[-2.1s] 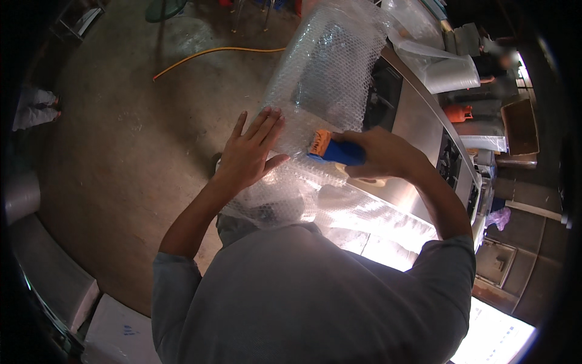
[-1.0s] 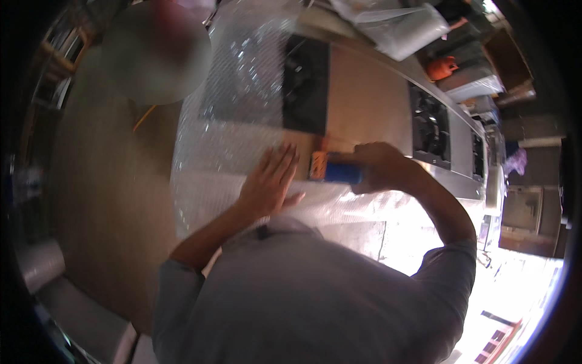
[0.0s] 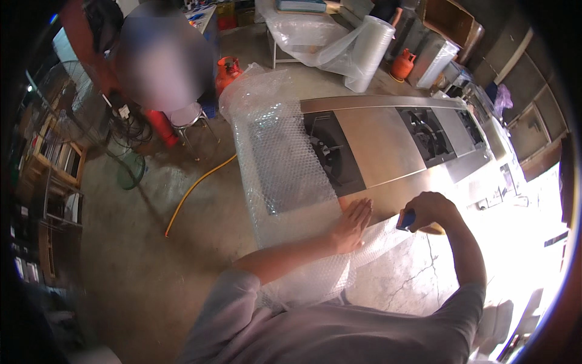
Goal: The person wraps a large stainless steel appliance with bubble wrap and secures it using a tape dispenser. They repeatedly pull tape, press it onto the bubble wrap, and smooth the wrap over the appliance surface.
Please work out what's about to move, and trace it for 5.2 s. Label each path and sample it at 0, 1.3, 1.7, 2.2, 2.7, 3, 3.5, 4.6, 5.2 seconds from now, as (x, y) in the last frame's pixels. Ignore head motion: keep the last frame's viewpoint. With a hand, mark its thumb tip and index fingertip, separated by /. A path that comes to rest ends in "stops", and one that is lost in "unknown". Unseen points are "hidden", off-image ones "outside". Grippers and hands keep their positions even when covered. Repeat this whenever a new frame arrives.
blue and orange tape dispenser: (416, 221) (328, 114) (264, 101) (267, 110) (277, 107) (301, 106) (342, 102) (359, 166) (349, 166)
short bubble wrap sheet: (284, 173) (291, 171) (286, 171) (280, 163) stops
left hand: (364, 242)/(370, 208) (290, 112)/(297, 109) (294, 110)/(291, 117) (293, 107)/(289, 112) (290, 106)/(285, 109) (290, 105)/(283, 107) (300, 109)/(302, 100) (341, 128)/(352, 116) (304, 107)/(315, 104)
right hand: (415, 231)/(411, 214) (339, 133)/(333, 106) (282, 108)/(263, 101) (281, 111)/(264, 116) (280, 113)/(276, 113) (307, 112)/(302, 111) (350, 107)/(345, 105) (355, 170)/(371, 168) (345, 176)/(361, 166)

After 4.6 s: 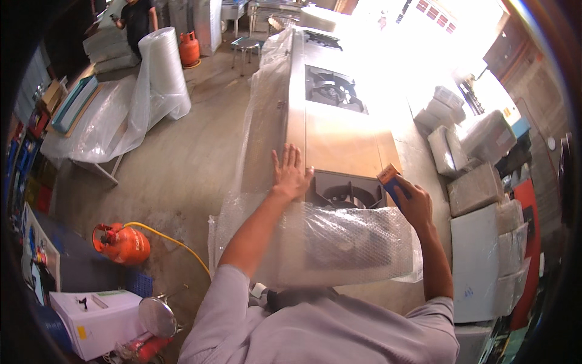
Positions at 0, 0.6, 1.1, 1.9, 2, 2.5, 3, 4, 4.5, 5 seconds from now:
blue and orange tape dispenser: (395, 184) (395, 192) (329, 142) stops
short bubble wrap sheet: (332, 244) (332, 244) (309, 250) (320, 244) (316, 246) (292, 245) (325, 246) (330, 243) (327, 244) (336, 243)
left hand: (310, 168)/(296, 148) (276, 196)/(262, 178) (266, 202)/(255, 209) (229, 234)/(221, 212) (234, 246)/(231, 243) (193, 253)/(195, 255) (240, 267)/(261, 268) (241, 277)/(263, 265) (256, 230)/(273, 221) (280, 219)/(285, 194)
right hand: (396, 188)/(397, 175) (396, 198)/(398, 183) (336, 146)/(324, 130) (269, 306)/(287, 309) (246, 288)/(267, 291) (239, 295)/(251, 298) (215, 275)/(229, 282) (233, 297)/(245, 299) (257, 277)/(259, 267) (257, 257)/(268, 251)

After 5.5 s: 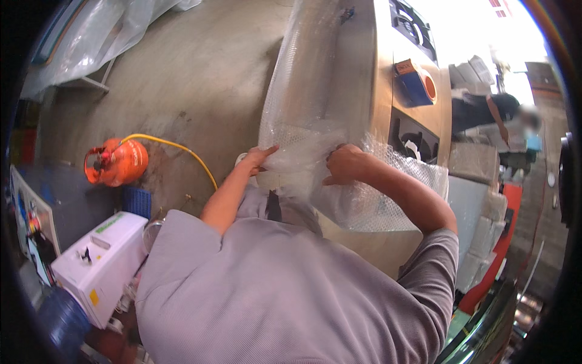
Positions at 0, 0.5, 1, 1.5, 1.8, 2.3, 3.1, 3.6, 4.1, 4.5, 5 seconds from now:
short bubble wrap sheet: (382, 193) (375, 192) (374, 189) (374, 188) (389, 182) (386, 194) (407, 197) (416, 202) (407, 201) (413, 197) (402, 194)
long bubble wrap sheet: (296, 73) (318, 96) (335, 100) (337, 120) (347, 125) (353, 136) (391, 140) (399, 145) (400, 134) (411, 105) (398, 125)
left hand: (275, 148)/(271, 151) (283, 177)/(279, 185) (293, 186)/(293, 178) (318, 198)/(305, 200) (328, 199)/(315, 203) (321, 206)/(310, 210) (334, 215)/(325, 223) (337, 223)/(334, 225) (336, 220)/(331, 215) (340, 216)/(323, 202) (344, 210)/(335, 206)
right hand: (324, 184)/(338, 172) (328, 173)/(336, 161) (330, 168)/(337, 156) (332, 166)/(344, 155) (345, 230)/(341, 215) (344, 226)/(338, 189) (341, 224)/(340, 193) (338, 224)/(334, 202) (339, 221)/(335, 204) (340, 220)/(333, 203) (408, 92)/(418, 72)

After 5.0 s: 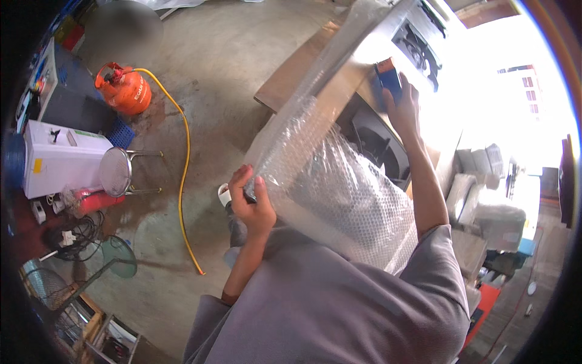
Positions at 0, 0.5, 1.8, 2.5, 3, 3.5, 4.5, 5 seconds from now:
blue and orange tape dispenser: (391, 82) (402, 60) (292, 118) (331, 153) (332, 156) (360, 178) (375, 223) (400, 241)
short bubble wrap sheet: (338, 193) (348, 194) (351, 194) (354, 217) (348, 211) (340, 201) (343, 195) (343, 195)
long bubble wrap sheet: (329, 68) (253, 92) (243, 137) (246, 108) (253, 103) (257, 99) (291, 79) (291, 79)
left hand: (259, 180)/(250, 170) (275, 183)/(267, 176) (289, 181)/(276, 174) (283, 181)/(271, 176) (276, 180)/(270, 176) (273, 179)/(266, 176) (321, 212)/(315, 163) (316, 211)/(314, 163)
right hand: (384, 91)/(399, 71) (391, 62)/(396, 44) (256, 123)/(275, 122) (314, 141)/(338, 155) (311, 145)/(351, 159) (351, 173)/(377, 186) (365, 218)/(385, 221) (370, 244)/(394, 237)

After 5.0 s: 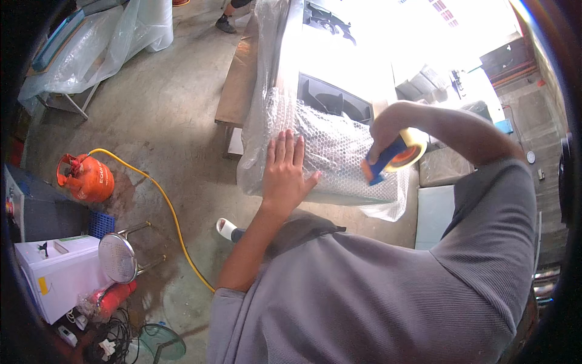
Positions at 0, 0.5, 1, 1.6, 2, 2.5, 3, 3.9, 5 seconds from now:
blue and orange tape dispenser: (393, 157) (387, 113) (350, 76) stops
short bubble wrap sheet: (329, 157) (329, 157) (329, 157) (332, 163) (319, 168) (324, 163) (339, 150) (346, 147) (344, 154)
long bubble wrap sheet: hidden hidden (380, 117) (380, 117) (380, 117) (380, 117) (380, 117) (358, 126) (399, 134)
left hand: (318, 173)/(297, 137) (349, 200)/(330, 163) (350, 185)/(328, 167) (388, 199)/(385, 172) (371, 215)/(373, 187) (370, 210)/(367, 186) (381, 192)/(378, 178) (384, 201)/(377, 188) (378, 183)/(370, 176)
right hand: (374, 170)/(387, 158) (389, 120)/(393, 120) (353, 82)/(358, 70) (379, 183)/(374, 176) (371, 184)/(364, 183) (377, 170)/(371, 167) (376, 192)/(385, 175) (363, 198)/(358, 200) (374, 209)/(373, 206)

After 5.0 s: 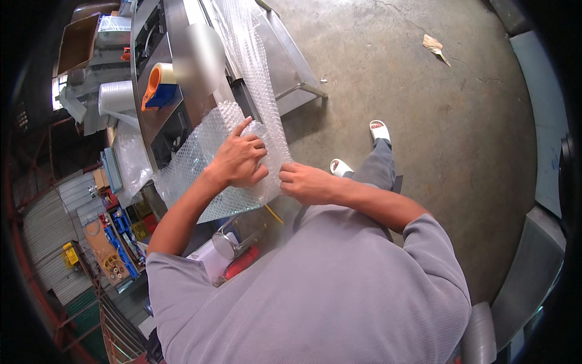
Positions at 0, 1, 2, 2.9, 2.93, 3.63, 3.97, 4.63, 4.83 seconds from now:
blue and orange tape dispenser: (160, 87) (160, 87) (160, 87) (196, 36) (217, 26) (316, 143) (319, 150) (324, 142) (323, 144)
short bubble wrap sheet: (207, 168) (221, 164) (217, 170) (221, 171) (221, 170) (225, 176) (232, 180) (243, 177) (238, 170)
long bubble wrap sheet: (250, 64) (225, 65) (215, 47) (232, 74) (233, 77) (236, 58) (227, 64) (226, 63) (230, 79)
left hand: (262, 167)/(257, 158) (309, 174)/(287, 181) (289, 182)/(292, 188) (289, 182)/(289, 191) (289, 183)/(290, 191) (282, 185)/(284, 197) (292, 188)/(292, 199) (298, 187)/(297, 201) (291, 193)/(293, 202)
right hand: (289, 195)/(288, 190) (312, 182)/(302, 182) (263, 115)/(251, 122) (179, 26)/(175, 34) (192, 5)/(192, 18) (315, 123)/(310, 137) (315, 134)/(311, 146) (312, 128)/(312, 148) (315, 126)/(309, 148)

